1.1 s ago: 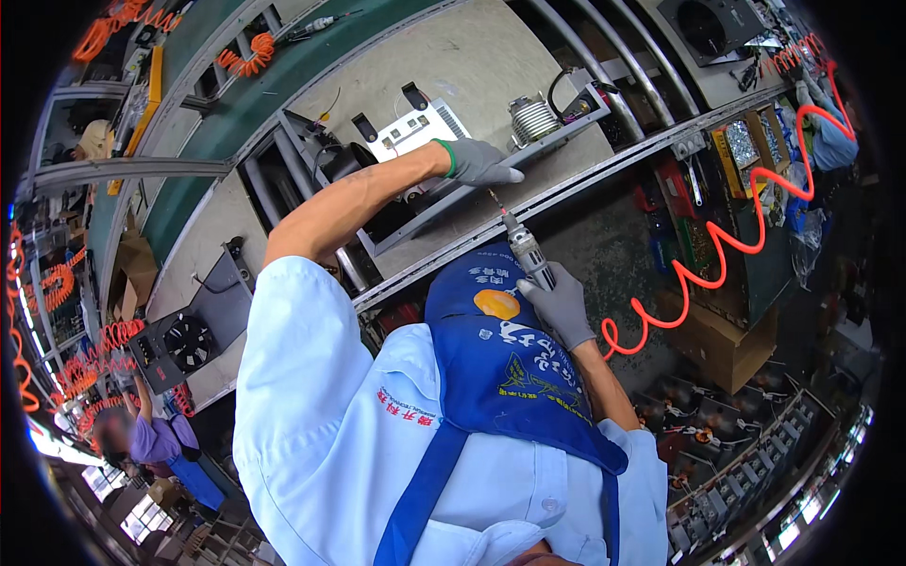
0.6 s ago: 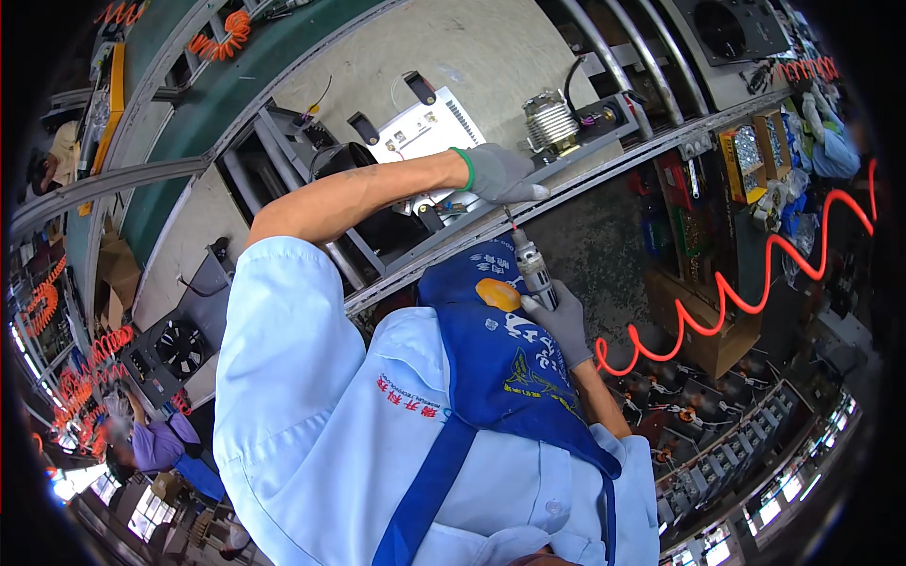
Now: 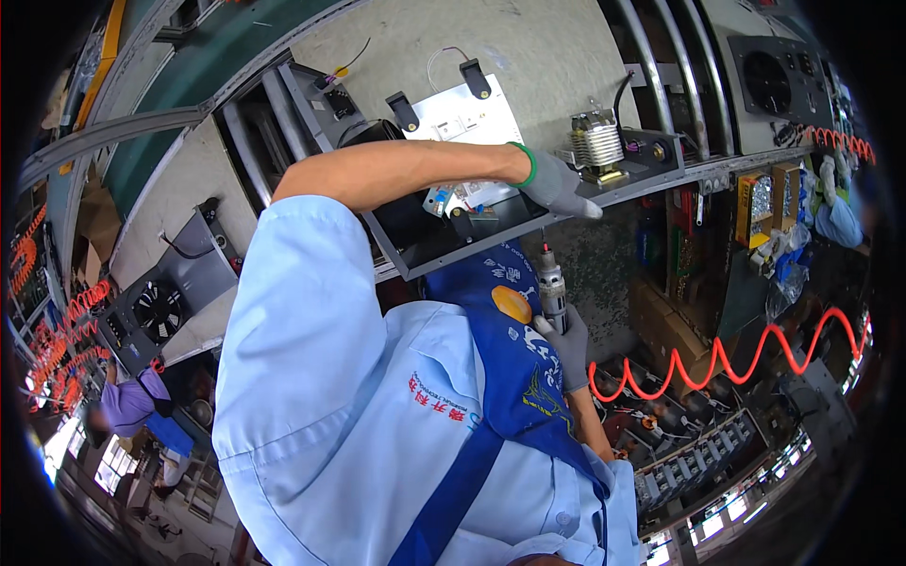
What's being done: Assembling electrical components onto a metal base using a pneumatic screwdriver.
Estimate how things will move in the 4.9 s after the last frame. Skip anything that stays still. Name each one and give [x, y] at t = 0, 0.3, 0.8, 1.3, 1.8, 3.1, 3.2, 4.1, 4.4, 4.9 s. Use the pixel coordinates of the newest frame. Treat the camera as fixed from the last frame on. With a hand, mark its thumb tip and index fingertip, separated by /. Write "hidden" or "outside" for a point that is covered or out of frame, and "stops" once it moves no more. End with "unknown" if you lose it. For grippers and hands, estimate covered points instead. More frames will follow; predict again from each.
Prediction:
silver pneumatic screwdriver: [552, 290] [553, 295] [551, 297] [559, 291] [554, 289] [550, 269] [550, 270] [546, 271] [546, 273] [581, 291]
gray metal base with fan and electrical components: [478, 191] [478, 191] [477, 187] [484, 189] [506, 198] [506, 198] [506, 198] [493, 179] [491, 177] [482, 168]
left hand: [601, 216]/[552, 197] [603, 220]/[558, 196] [607, 220]/[557, 209] [604, 219]/[558, 204] [556, 265]/[555, 253] [515, 254]/[524, 245] [522, 236]/[530, 226] [534, 213]/[526, 204] [537, 217]/[528, 208] [330, 76]/[299, 68]
right hand: [539, 318]/[546, 312] [537, 321]/[545, 315] [532, 321]/[540, 313] [544, 309]/[559, 306] [539, 297]/[553, 291] [540, 298]/[552, 287] [541, 299]/[551, 288] [535, 300]/[547, 294] [534, 297]/[547, 293] [573, 317]/[585, 307]

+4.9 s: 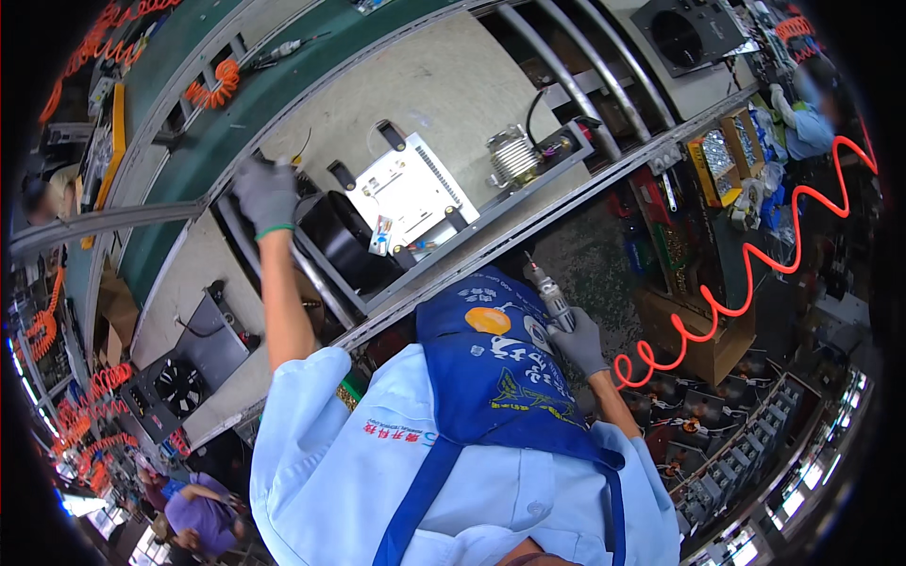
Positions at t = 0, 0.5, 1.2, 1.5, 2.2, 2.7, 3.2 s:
gray metal base with fan and electrical components: [429, 212] [413, 225] [456, 273] [467, 265] [388, 210] [380, 212] [375, 208]
left hand: [288, 161]/[265, 158] [241, 200]/[236, 201] [256, 318]/[263, 313] [265, 324]/[274, 317] [267, 341]/[275, 326] [328, 314]/[319, 318] [367, 296]/[355, 303]
right hand: [551, 327]/[563, 316] [640, 229]/[651, 238] [640, 177]/[641, 173] [573, 206]/[575, 205] [495, 133]/[502, 127] [510, 118]/[508, 114] [509, 169]/[505, 175]

